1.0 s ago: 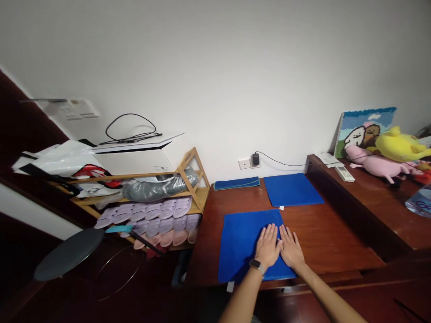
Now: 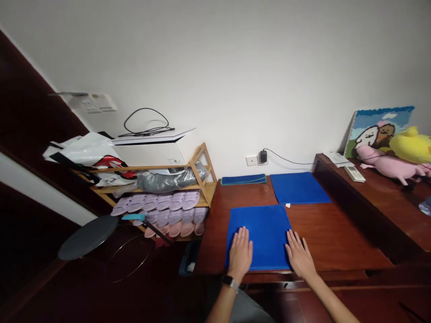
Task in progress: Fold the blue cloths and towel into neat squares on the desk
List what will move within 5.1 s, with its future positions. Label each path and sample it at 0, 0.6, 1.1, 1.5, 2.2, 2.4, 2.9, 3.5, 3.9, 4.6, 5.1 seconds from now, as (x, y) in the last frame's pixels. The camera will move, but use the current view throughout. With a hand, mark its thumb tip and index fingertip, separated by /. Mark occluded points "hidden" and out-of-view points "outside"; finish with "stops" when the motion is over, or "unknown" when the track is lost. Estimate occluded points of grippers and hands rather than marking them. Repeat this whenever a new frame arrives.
left hand: (252, 241)/(250, 227) (246, 256)/(243, 239) (238, 258)/(235, 241) (237, 258)/(236, 241) (253, 212)/(249, 204) (237, 214)/(233, 206) (236, 214)/(233, 205) (254, 219)/(250, 209) (242, 223)/(237, 213) (271, 231)/(270, 218) (235, 246)/(236, 231)
right hand: (285, 244)/(286, 230) (287, 251)/(288, 236) (286, 235)/(288, 224) (276, 213)/(279, 205) (276, 212)/(279, 204) (276, 212)/(279, 204) (276, 213)/(279, 204) (276, 213)/(279, 205) (277, 215)/(280, 206) (279, 228)/(281, 218) (280, 228)/(281, 218)

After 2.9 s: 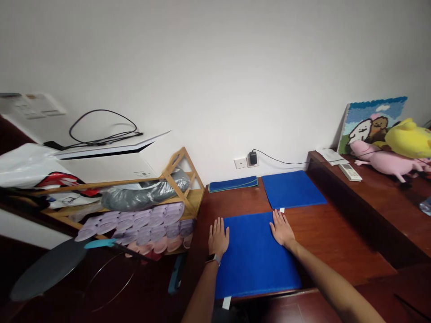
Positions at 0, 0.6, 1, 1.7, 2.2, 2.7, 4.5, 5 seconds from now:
plain blue cloth: (255, 252) (255, 252) (255, 252) (255, 252) (255, 252) (255, 252) (322, 286) (300, 177)
left hand: (227, 228)/(223, 217) (246, 233)/(241, 221) (233, 239)/(227, 227) (266, 247)/(264, 230) (225, 270)/(226, 251) (213, 311)/(226, 295) (255, 255)/(251, 253) (269, 165)/(266, 167)
right hand: (270, 222)/(273, 212) (271, 223)/(274, 212) (272, 225)/(275, 214) (275, 241)/(277, 228) (275, 242)/(276, 229) (301, 297)/(287, 285) unknown

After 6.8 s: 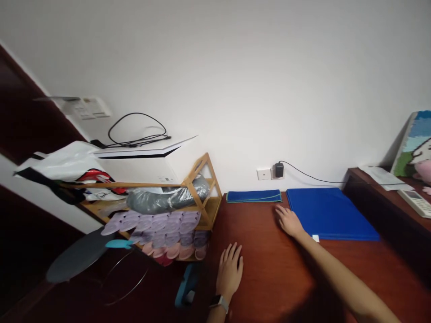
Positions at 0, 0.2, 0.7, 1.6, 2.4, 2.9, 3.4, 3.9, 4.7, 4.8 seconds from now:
blue towel with green trim: (254, 196) (254, 196) (254, 196) (280, 305) hidden hidden hidden hidden (298, 322) (295, 310)
left hand: (238, 258)/(242, 245) (237, 260)/(241, 246) (237, 261)/(241, 246) (249, 270)/(248, 246) outside outside outside outside (235, 261)/(235, 250) (237, 274)/(237, 259)
right hand: (282, 218)/(276, 210) (268, 207)/(263, 201) (267, 204)/(261, 194) (327, 179)/(314, 113) outside unknown

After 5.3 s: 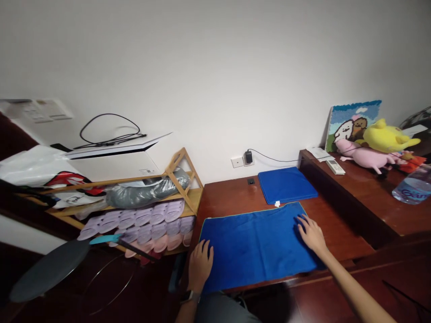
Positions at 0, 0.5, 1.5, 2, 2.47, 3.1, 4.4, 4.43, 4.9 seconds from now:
blue towel with green trim: (257, 246) (260, 240) (260, 240) (260, 240) (260, 240) (260, 240) (243, 249) (240, 250) (227, 264)
left hand: (211, 248)/(211, 240) (215, 224)/(214, 216) (229, 218)/(227, 210) (252, 218)/(253, 208) (279, 232)/(281, 226) (336, 272)/(340, 270) (268, 285)/(276, 277) (264, 286)/(271, 278) (188, 310)/(189, 304)
right hand: (298, 225)/(296, 217) (295, 213)/(294, 204) (296, 210)/(297, 201) (297, 208)/(298, 201) (299, 206)/(298, 200) (302, 205)/(297, 200) (265, 182)/(266, 184) (262, 182)/(263, 184) (210, 211)/(210, 211)

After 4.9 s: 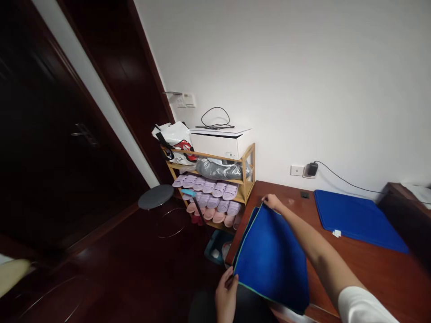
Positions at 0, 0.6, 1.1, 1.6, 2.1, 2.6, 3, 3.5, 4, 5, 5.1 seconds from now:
blue towel with green trim: (271, 257) (268, 255) (271, 257) (288, 228) (319, 227) (333, 278) (336, 243) (318, 280) (288, 240) (292, 246) (292, 247)
left hand: (240, 272)/(236, 268) (235, 273)/(232, 269) (230, 273)/(230, 270) (218, 207)/(220, 203) (238, 181)/(233, 176) (252, 196)/(245, 190) (251, 204)/(244, 197) (253, 198)/(249, 195) (263, 250)/(265, 242) (249, 257)/(248, 258) (249, 255)/(248, 256)
right hand: (263, 202)/(263, 202) (252, 209)/(253, 207) (265, 204)/(266, 203) (350, 185)/(342, 183) (417, 209)/(401, 203) outside/(415, 230) outside/(430, 244) (380, 223)/(371, 219) (312, 255)/(314, 245) (340, 298)/(334, 286) (343, 296)/(336, 288)

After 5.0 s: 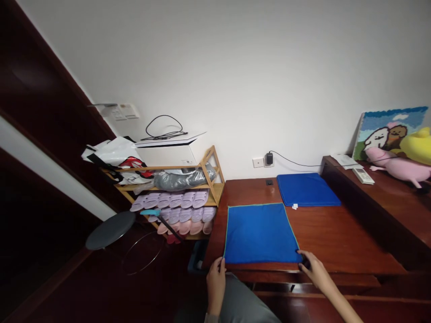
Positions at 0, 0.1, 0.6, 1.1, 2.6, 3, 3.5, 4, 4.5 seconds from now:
blue towel with green trim: (259, 233) (259, 234) (255, 214) (260, 224) (258, 231) stops
left hand: (222, 258)/(224, 259) (221, 257)/(223, 257) (209, 212)/(208, 207) (209, 196)/(210, 194) (216, 262)/(223, 255) (250, 244)/(252, 234) (244, 245)/(244, 234) (234, 241)/(231, 230) (253, 233)/(252, 223)
right hand: (300, 261)/(296, 253) (301, 258)/(297, 254) (303, 206)/(300, 204) (307, 183)/(304, 183) (306, 255)/(301, 256) (270, 242)/(269, 231) (273, 238)/(275, 226) (277, 233)/(281, 224) (260, 230)/(261, 219)

